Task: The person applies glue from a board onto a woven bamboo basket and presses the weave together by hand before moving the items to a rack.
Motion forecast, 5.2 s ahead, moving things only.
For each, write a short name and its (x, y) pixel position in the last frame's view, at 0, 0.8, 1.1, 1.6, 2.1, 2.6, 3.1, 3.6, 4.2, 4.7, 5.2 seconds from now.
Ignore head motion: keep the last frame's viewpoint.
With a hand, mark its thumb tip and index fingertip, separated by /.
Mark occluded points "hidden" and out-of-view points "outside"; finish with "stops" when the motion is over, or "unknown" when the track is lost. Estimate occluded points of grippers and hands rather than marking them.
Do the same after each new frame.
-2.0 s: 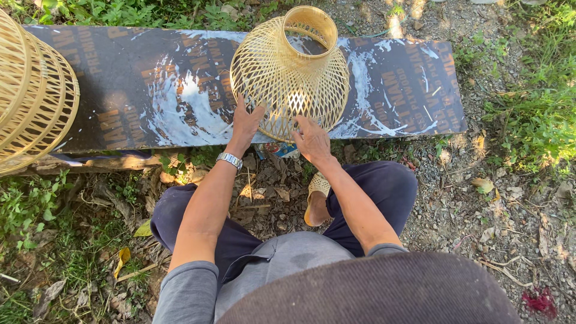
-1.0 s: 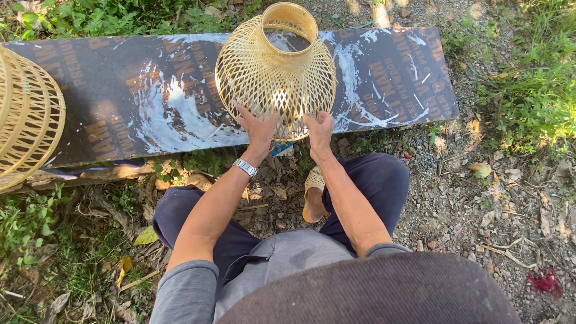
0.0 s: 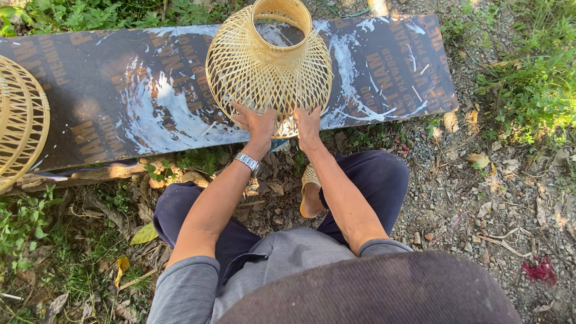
right hand: (296, 112)/(320, 107) (288, 114)/(320, 107) (296, 118)/(324, 110) (311, 110)/(314, 103) (311, 111)/(318, 101) (301, 117)/(318, 101) (293, 121)/(307, 106) (305, 114)/(322, 109) (309, 111)/(313, 116) (300, 115)/(321, 110) (297, 117)/(322, 106)

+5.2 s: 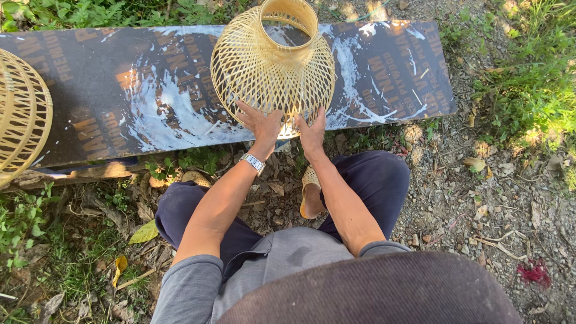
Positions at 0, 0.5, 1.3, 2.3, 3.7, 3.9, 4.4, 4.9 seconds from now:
woven bamboo basket with narrow neck: (273, 71) (278, 69) (278, 75) (252, 75) stops
left hand: (282, 112)/(237, 104) (275, 112)/(238, 104) (263, 107)/(226, 97) (231, 98)/(201, 88) (246, 117)/(211, 118) (246, 116)/(211, 117) (218, 113)/(190, 112) (222, 113)/(204, 111)
right hand: (298, 118)/(323, 108) (292, 119)/(295, 123) (285, 58)/(303, 22) (315, 90)/(321, 82) (275, 117)/(295, 112) (275, 119)/(295, 113) (276, 129)/(284, 123) (270, 132)/(273, 116)

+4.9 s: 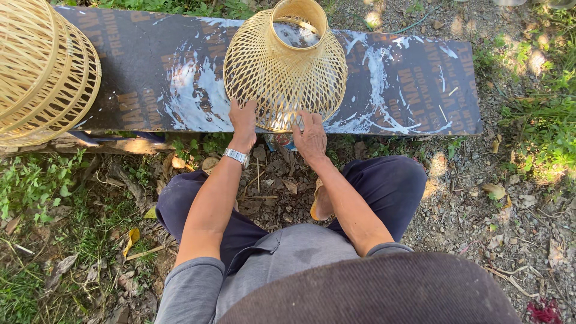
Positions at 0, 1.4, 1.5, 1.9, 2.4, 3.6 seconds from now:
left hand: (253, 102)/(235, 98) (220, 83)/(201, 78) (209, 78)/(194, 71) (187, 68)/(182, 57) (206, 56)/(188, 41) (259, 25)/(243, 5)
right hand: (295, 127)/(301, 112) (309, 88)/(320, 69) (290, 66)/(306, 37) (308, 58)/(305, 55) (335, 99)/(338, 81) (319, 135)/(319, 113)

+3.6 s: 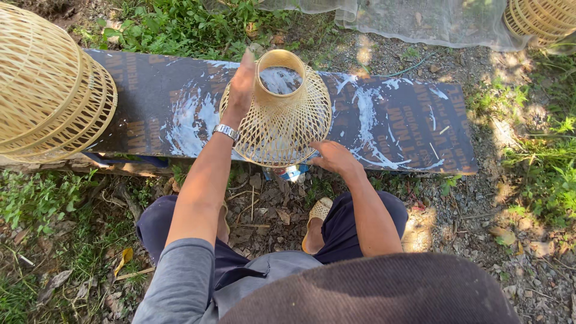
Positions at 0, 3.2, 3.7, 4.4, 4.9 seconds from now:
woven bamboo basket with narrow neck: (275, 111) hidden hidden outside hidden
left hand: (253, 65)/(242, 49) outside (124, 294)/(94, 294) outside unknown
right hand: (311, 162)/(312, 143) (297, 169)/(297, 152) (249, 174)/(243, 155) (166, 187)/(165, 171) (145, 219)/(146, 203)

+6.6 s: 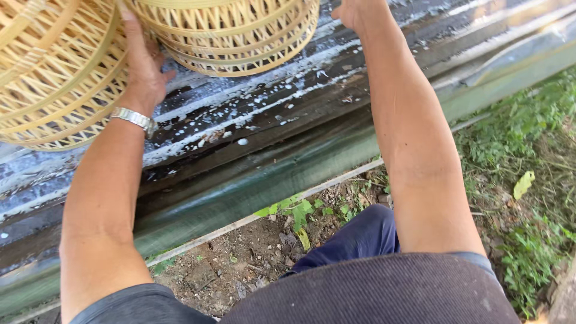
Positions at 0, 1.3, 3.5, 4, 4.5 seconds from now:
stack of nested bamboo baskets: (229, 31) (245, 19) hidden hidden hidden
left hand: (126, 17)/(139, 16) (172, 16)/outside unknown
right hand: outside/(349, 0) outside unknown

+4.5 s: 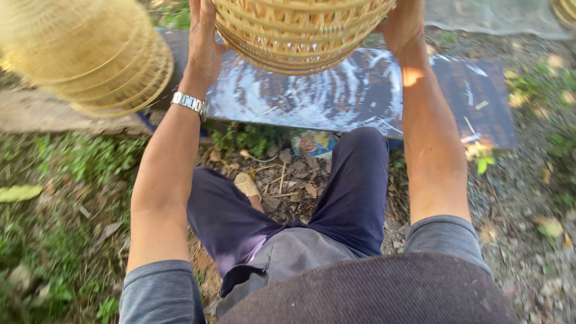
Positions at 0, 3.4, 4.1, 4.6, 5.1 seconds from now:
stack of nested bamboo baskets: (301, 31) (490, 68) stops
left hand: (206, 8)/outside (263, 86)/(253, 71) (268, 95)/(261, 77) (262, 95)/(256, 80) (286, 76)/(279, 52)

